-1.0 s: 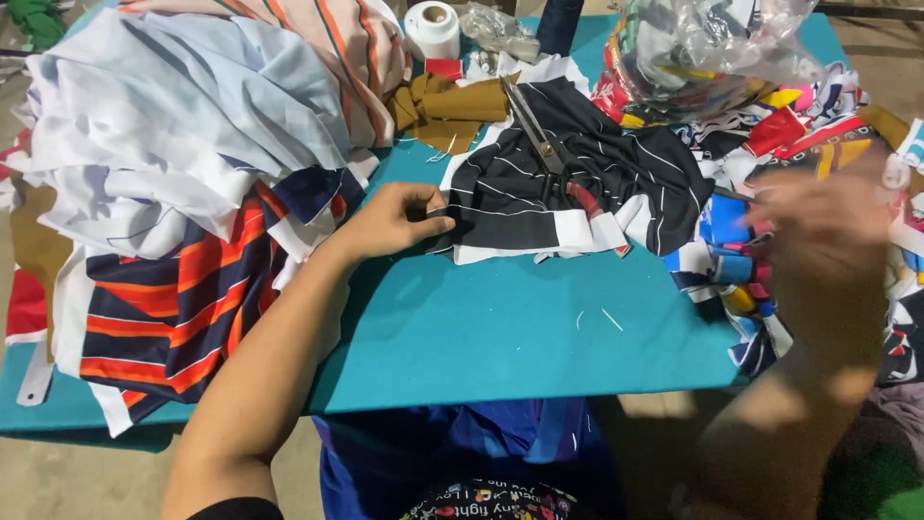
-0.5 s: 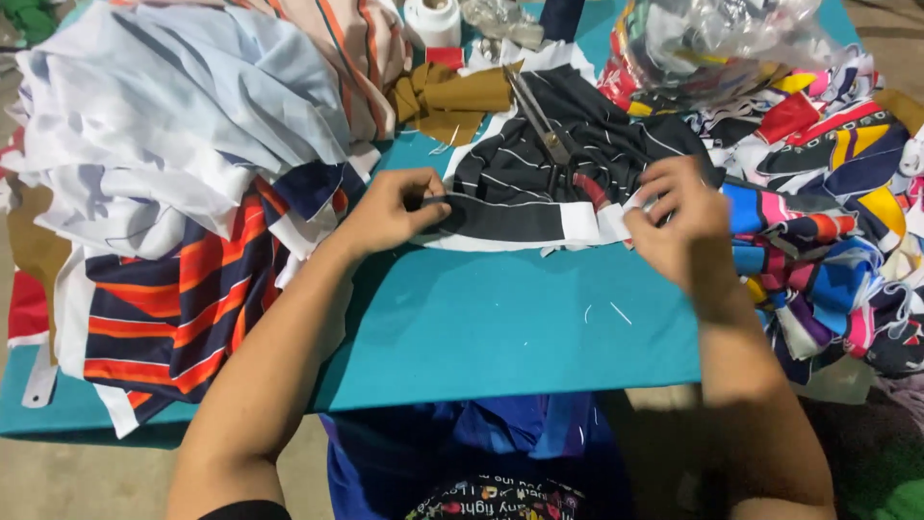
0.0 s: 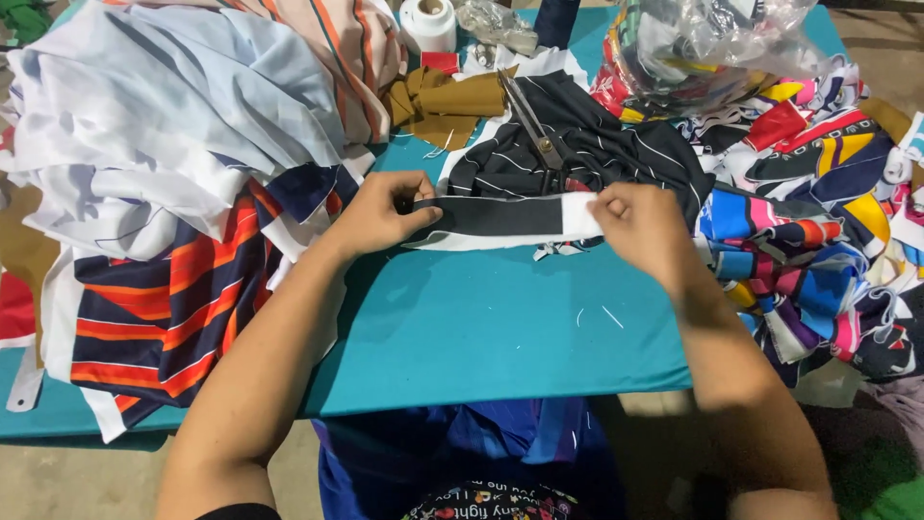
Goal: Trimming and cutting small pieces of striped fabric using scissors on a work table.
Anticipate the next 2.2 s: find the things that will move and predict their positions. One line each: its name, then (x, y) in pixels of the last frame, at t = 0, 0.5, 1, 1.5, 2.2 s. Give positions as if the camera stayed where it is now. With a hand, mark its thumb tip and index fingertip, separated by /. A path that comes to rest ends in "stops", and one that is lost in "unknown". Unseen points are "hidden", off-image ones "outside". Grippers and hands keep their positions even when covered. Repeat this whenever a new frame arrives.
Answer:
black and white fabric strip: (508, 220) (503, 219) (502, 217) (482, 198) (472, 205)
left hand: (434, 211)/(429, 213) (434, 211)/(432, 210) (432, 209)/(430, 207) (408, 166)/(401, 175) (410, 174)/(405, 156)
right hand: (598, 211)/(596, 207) (603, 204)/(607, 213) (591, 209)/(588, 208) (575, 207)/(571, 190) (565, 186)/(564, 183)

